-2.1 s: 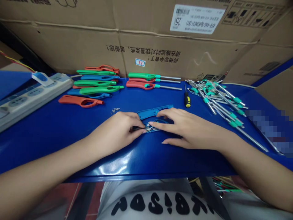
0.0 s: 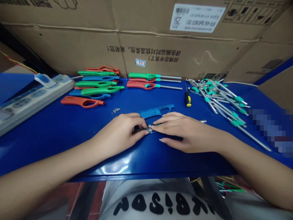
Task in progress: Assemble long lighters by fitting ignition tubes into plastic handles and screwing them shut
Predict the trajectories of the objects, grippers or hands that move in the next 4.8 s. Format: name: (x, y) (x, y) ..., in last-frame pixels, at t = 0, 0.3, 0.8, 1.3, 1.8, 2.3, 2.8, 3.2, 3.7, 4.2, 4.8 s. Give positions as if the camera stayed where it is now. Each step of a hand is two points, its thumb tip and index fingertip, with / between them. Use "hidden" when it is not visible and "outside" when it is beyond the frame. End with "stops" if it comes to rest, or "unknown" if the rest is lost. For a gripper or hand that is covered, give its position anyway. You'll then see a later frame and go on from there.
blue long lighter body with metal ignition tube: (151, 128) (155, 128) (161, 126) (162, 126) (162, 127) (161, 127) (163, 125) (161, 126) (160, 126) stops
blue plastic handle cover half: (155, 111) (155, 111) (155, 111) (155, 111) (155, 111) (155, 111) (157, 111) (156, 114) (151, 124) stops
left hand: (148, 131)/(147, 132) (147, 132)/(148, 131) (149, 133)/(158, 132) (150, 132)/(159, 131) (150, 132)/(160, 131) (149, 132)/(160, 130) (150, 131)/(160, 130) (147, 121)/(153, 110) (145, 130)/(149, 124) (145, 132)/(149, 125) (142, 129)/(147, 123)
right hand: (163, 141)/(150, 132) (167, 134)/(154, 127) (177, 125)/(173, 126) (181, 125)/(182, 131) (171, 127)/(181, 129) (172, 129)/(179, 130) (172, 114)/(169, 113) (167, 110)/(166, 109) (162, 130)/(156, 120) stops

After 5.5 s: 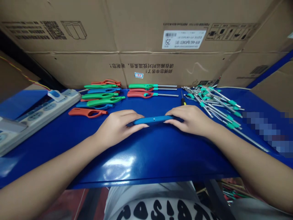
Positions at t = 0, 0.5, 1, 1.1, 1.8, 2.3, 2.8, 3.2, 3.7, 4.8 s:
blue long lighter body with metal ignition tube: (159, 120) (162, 122) (156, 128) (157, 129) (159, 121) (155, 116) (154, 116) (155, 121) (157, 125) (168, 131)
blue plastic handle cover half: (152, 119) (150, 121) (147, 129) (148, 130) (151, 122) (147, 118) (146, 118) (148, 122) (149, 127) (159, 132)
black and yellow screwdriver: (183, 101) (183, 101) (183, 101) (183, 101) (183, 101) (183, 101) (183, 101) (183, 101) (183, 101) (188, 106)
left hand: (147, 128)/(146, 121) (145, 128)/(148, 116) (149, 136)/(152, 128) (150, 136)/(152, 128) (149, 131)/(152, 121) (146, 125)/(147, 118) (145, 124)/(146, 117) (147, 128)/(150, 119) (149, 131)/(152, 125) (148, 139)/(156, 129)
right hand: (167, 122)/(165, 119) (167, 117)/(171, 122) (163, 131)/(160, 127) (163, 130)/(161, 127) (166, 121)/(166, 121) (173, 114)/(172, 107) (173, 113)/(170, 111) (164, 123)/(160, 118) (166, 124)/(162, 123) (180, 112)/(177, 104)

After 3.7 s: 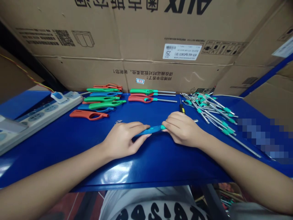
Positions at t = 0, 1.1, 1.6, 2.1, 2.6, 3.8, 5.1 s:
blue long lighter body with metal ignition tube: (157, 129) (167, 135) (169, 137) (156, 144) (165, 141) (176, 138) (166, 140)
blue plastic handle cover half: (149, 130) (158, 136) (159, 138) (153, 144) (158, 142) (167, 140) (162, 141)
black and yellow screwdriver: (182, 108) (186, 112) (177, 101) (127, 120) (135, 112) (175, 107) (171, 113)
small metal screw: hidden hidden hidden hidden (109, 123) (150, 131) (158, 138)
left hand: (149, 135)/(152, 129) (148, 142)/(155, 133) (149, 147)/(156, 135) (152, 151)/(157, 144) (155, 152)/(161, 143) (152, 133)/(154, 133) (159, 151)/(164, 135)
right hand: (165, 128)/(162, 127) (179, 117)/(176, 110) (173, 105)/(172, 98) (133, 124)/(129, 116) (142, 111)/(139, 106) (183, 90)/(179, 100) (160, 124)/(164, 96)

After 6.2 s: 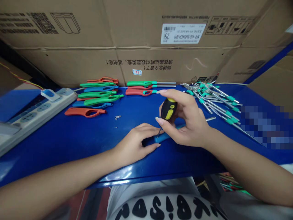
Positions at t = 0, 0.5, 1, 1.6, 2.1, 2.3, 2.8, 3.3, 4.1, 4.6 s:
blue long lighter body with metal ignition tube: (166, 136) (168, 135) (170, 133) (171, 133) (173, 132) (173, 132) (173, 132) (168, 135) (171, 134) (166, 136)
black and yellow screwdriver: (167, 111) (164, 108) (164, 109) (171, 114) (164, 109) (166, 109) (172, 112) (178, 116) (167, 115) (175, 120)
right hand: (160, 123)/(158, 94) (160, 122)/(155, 90) (159, 119)/(153, 94) (164, 116)/(156, 97) (170, 109)/(155, 91) (162, 112)/(156, 96) (161, 118)/(157, 100) (160, 121)/(159, 107) (163, 122)/(154, 104) (162, 127)/(156, 109)

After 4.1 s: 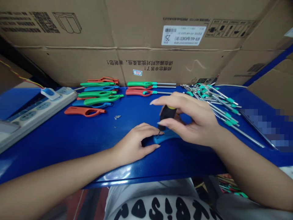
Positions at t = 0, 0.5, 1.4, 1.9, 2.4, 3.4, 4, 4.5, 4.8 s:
blue long lighter body with metal ignition tube: (170, 134) (165, 137) (165, 138) (171, 134) stops
black and yellow screwdriver: (167, 116) (174, 121) (177, 121) (164, 118) (164, 113) (166, 113) (174, 117) (167, 119) (163, 118)
right hand: (162, 123)/(154, 105) (162, 128)/(155, 110) (162, 128)/(158, 114) (166, 118)/(152, 106) (170, 111)/(151, 101) (167, 113)/(153, 101) (165, 118)/(160, 109) (169, 115)/(156, 107) (163, 119)/(151, 107)

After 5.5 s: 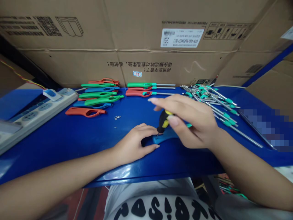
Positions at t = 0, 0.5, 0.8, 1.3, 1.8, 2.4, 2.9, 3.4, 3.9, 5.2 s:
blue long lighter body with metal ignition tube: (172, 133) (174, 133) (162, 139) (159, 141) (163, 133) (153, 91) (149, 88) (150, 88) (151, 87) (145, 89)
blue plastic handle cover half: (166, 136) (166, 135) (160, 139) (156, 141) (153, 133) (144, 91) (143, 89) (146, 88) (147, 90) (137, 89)
black and yellow screwdriver: (164, 120) (165, 119) (169, 124) (170, 129) (205, 84) (205, 92) (191, 104) (190, 105) (189, 104) hidden
left hand: (160, 146)/(164, 137) (160, 146)/(165, 135) (160, 146)/(163, 137) (159, 146)/(162, 140) (145, 140)/(152, 126) (142, 94)/(148, 90) (138, 91)/(142, 88) (145, 96)/(148, 91) (149, 95)/(148, 89) (114, 97)/(110, 100)
right hand: (167, 122)/(150, 107) (173, 117)/(152, 108) (159, 128)/(154, 116) (153, 132)/(157, 124) (198, 87)/(200, 83) (201, 92)/(197, 91) (185, 107)/(183, 103) (185, 107)/(183, 102) (186, 106)/(183, 102) (176, 108)/(172, 105)

